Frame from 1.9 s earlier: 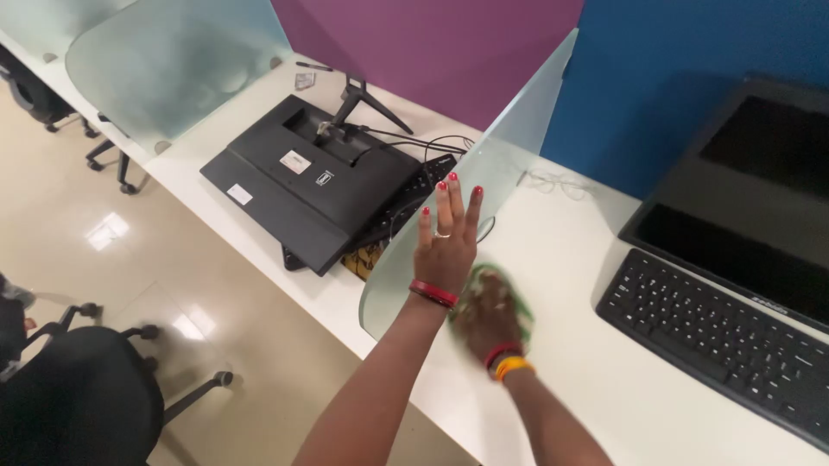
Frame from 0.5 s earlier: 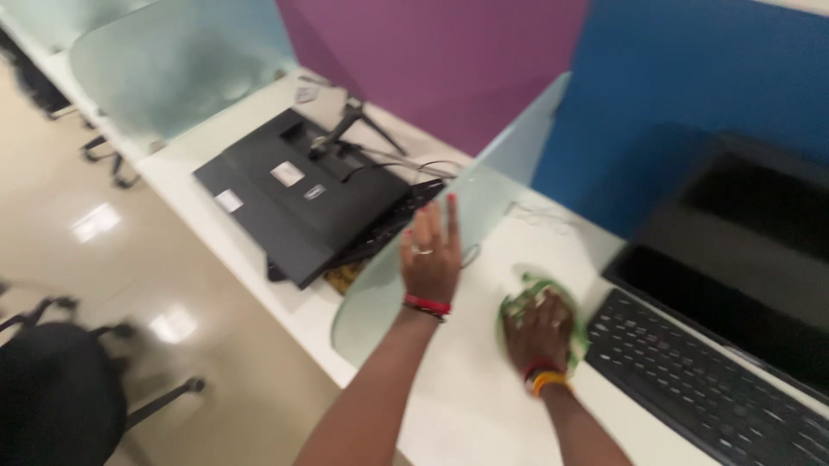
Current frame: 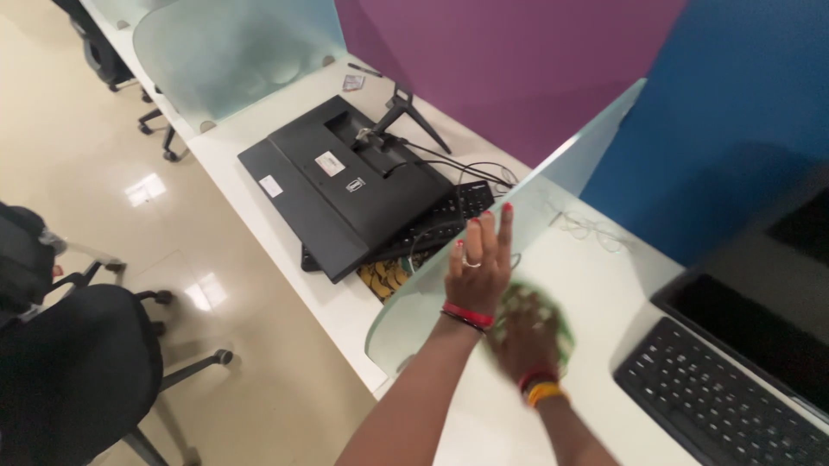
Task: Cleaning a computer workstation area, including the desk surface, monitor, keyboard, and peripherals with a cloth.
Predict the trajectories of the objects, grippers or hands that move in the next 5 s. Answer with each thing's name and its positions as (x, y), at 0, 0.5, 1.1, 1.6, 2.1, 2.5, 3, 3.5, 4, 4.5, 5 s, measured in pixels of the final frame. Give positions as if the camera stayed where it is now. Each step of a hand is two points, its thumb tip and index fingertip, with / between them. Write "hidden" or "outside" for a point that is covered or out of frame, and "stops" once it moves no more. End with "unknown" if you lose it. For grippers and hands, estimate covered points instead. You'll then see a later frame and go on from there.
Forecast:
green and white striped cloth: (531, 326) outside outside outside outside outside outside outside outside outside outside
black mesh office chair: (78, 369) (78, 369) (78, 369) (78, 369) (78, 369) (78, 369) (78, 369) (78, 369) (78, 369) outside outside
left hand: (481, 227)/(503, 205) (482, 234)/(516, 207) (546, 409)/(543, 324) outside outside outside outside outside/(118, 433) outside outside outside
right hand: (489, 332)/(513, 299) outside outside outside outside outside outside unknown

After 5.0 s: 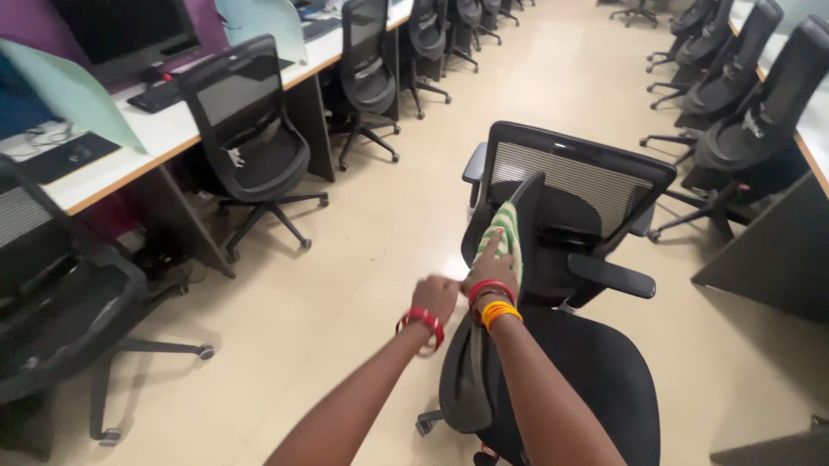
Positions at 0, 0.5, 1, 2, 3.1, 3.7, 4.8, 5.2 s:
green and white striped cloth: (500, 239) (503, 287) (527, 318) outside outside outside outside outside
black mesh office chair: (531, 343) (543, 348) (566, 358) outside outside outside outside outside
left hand: (457, 285)/(460, 281) (537, 252)/(528, 201) (559, 274)/(549, 221) (814, 440)/(741, 405) outside outside outside outside
right hand: (470, 279)/(503, 229) (484, 307)/(531, 267) (507, 341)/(555, 302) outside/(760, 463) outside outside outside outside

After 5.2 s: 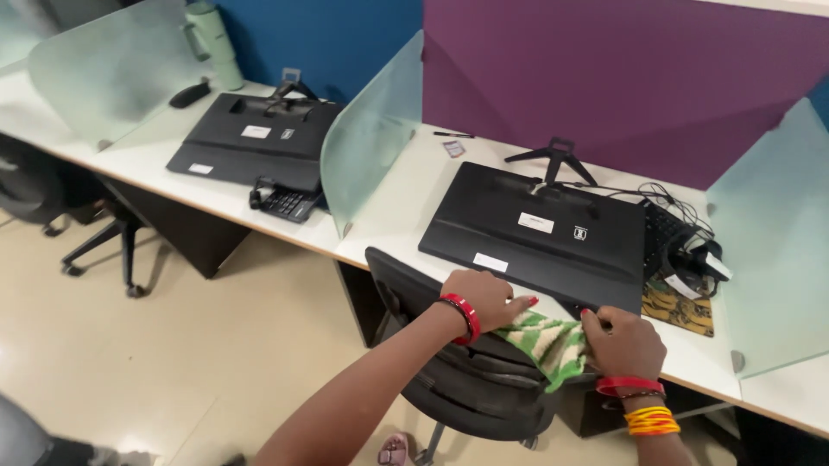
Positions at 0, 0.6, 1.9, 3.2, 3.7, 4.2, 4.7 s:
green and white striped cloth: (549, 344) (534, 327) (547, 211) (601, 208) (601, 210) (563, 209) (531, 200)
black mesh office chair: (479, 369) (441, 287) (478, 173) stops
left hand: (534, 301)/(498, 311) (525, 278)/(510, 275) (470, 248)/(432, 209) (469, 222)/(471, 205) stops
right hand: (586, 313)/(596, 326) (562, 303)/(580, 333) (555, 242)/(544, 214) (566, 218)/(581, 203) (580, 218)/(585, 202) (549, 217)/(546, 215) (493, 195)/(500, 202)

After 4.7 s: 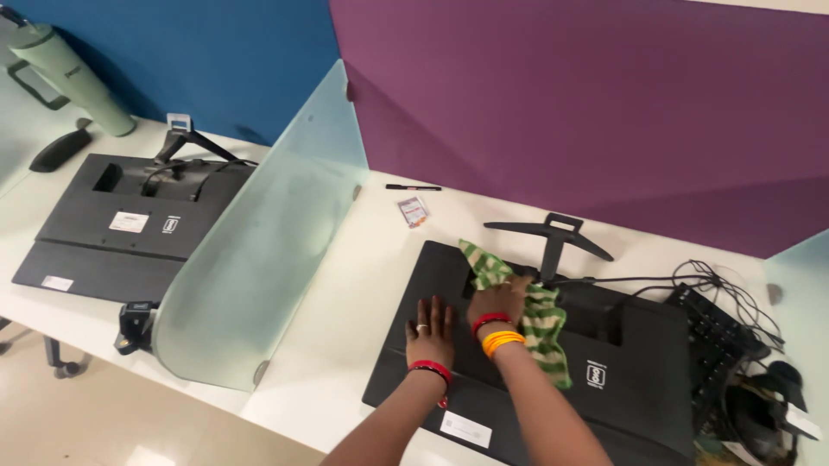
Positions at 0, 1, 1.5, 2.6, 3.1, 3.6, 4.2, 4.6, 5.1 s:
green and white striped cloth: (525, 304) (472, 337) (557, 380) (535, 450) (383, 399) (513, 426) (508, 321) (627, 319) (659, 334)
left hand: (445, 332)/(449, 304) (429, 401)/(389, 316) (438, 341)/(440, 307) (458, 312)/(438, 309) (465, 318)/(449, 316) (459, 315)/(453, 308) (448, 333)/(443, 310) (443, 317)/(444, 299) (442, 339)/(449, 305)
right hand: (472, 298)/(482, 301) (405, 355)/(397, 338) (500, 434)/(497, 389) (509, 454)/(510, 397) (372, 405)/(365, 365) (514, 430)/(493, 396) (490, 336)/(501, 300) (610, 335)/(627, 310) (656, 348)/(680, 344)

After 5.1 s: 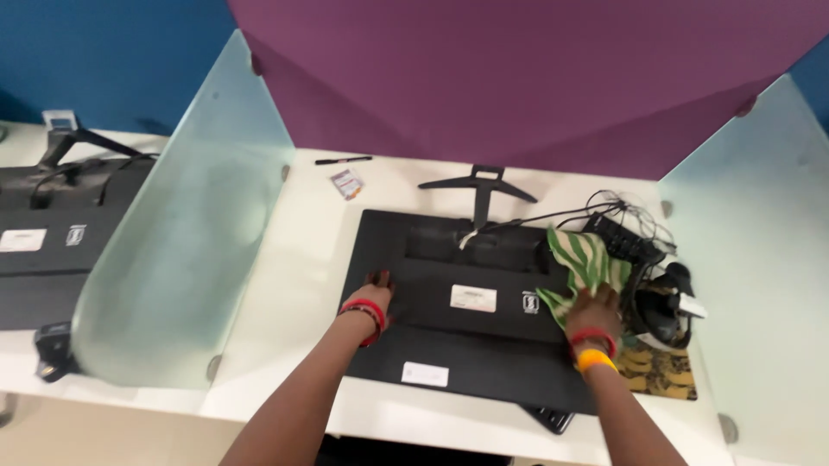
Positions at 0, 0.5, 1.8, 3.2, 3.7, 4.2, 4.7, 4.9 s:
green and white striped cloth: (586, 274) (364, 365) (502, 382) (670, 179) (662, 113) (662, 95) (660, 89) (669, 57)
black monitor with V-shaped stand: (473, 307) (473, 307) (466, 317) (545, 178) (540, 141) (539, 137) (538, 133) (537, 124)
left hand: (387, 317)/(390, 282) (376, 312)/(388, 286) (411, 377)/(434, 351) (443, 167)/(455, 163) (447, 116)/(461, 97) (456, 87)/(465, 66) (533, 247)/(469, 203) (535, 242)/(482, 198)
right hand: (584, 288)/(605, 280) (360, 391)/(343, 358) (486, 395)/(476, 355) (576, 177)/(570, 161) (580, 114)/(566, 90) (582, 94)/(571, 82) (572, 109)/(577, 81) (548, 95)/(565, 58)

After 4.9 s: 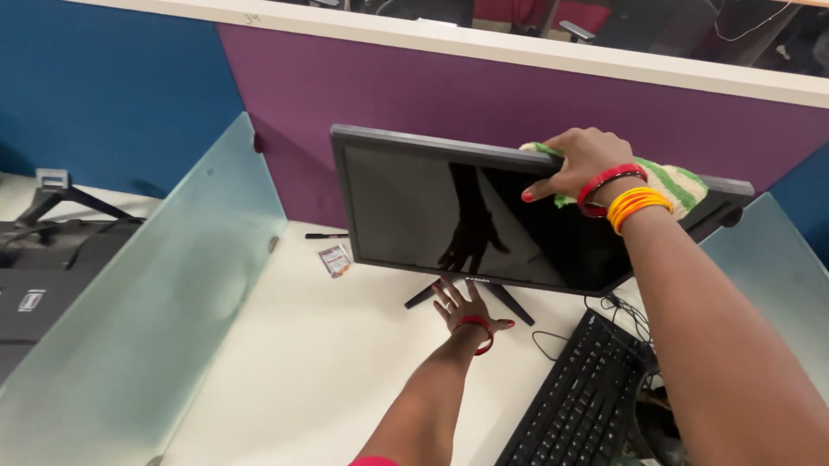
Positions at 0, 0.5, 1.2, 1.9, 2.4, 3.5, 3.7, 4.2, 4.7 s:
green and white striped cloth: (635, 181) (623, 143) (609, 118) (671, 226) (614, 311) (588, 313) (591, 318) (550, 363) (513, 370)
black monitor with V-shaped stand: (518, 214) (512, 177) (504, 167) (541, 225) (560, 206) (550, 211) (541, 217) (525, 215) (525, 215)
left hand: (513, 327)/(463, 277) (520, 322)/(494, 275) (511, 320)/(490, 273) (481, 207)/(501, 140) (501, 176)/(540, 97) (495, 161)/(559, 110) (492, 174)/(555, 133) (525, 370)/(568, 295) (523, 385)/(515, 368)
right hand: (527, 201)/(544, 167) (526, 162)/(536, 109) (520, 149)/(524, 85) (641, 248)/(654, 222) (609, 278)/(671, 262) (612, 295)/(624, 276) (605, 306)/(636, 282) (582, 336)/(577, 326) (614, 391)/(606, 383)

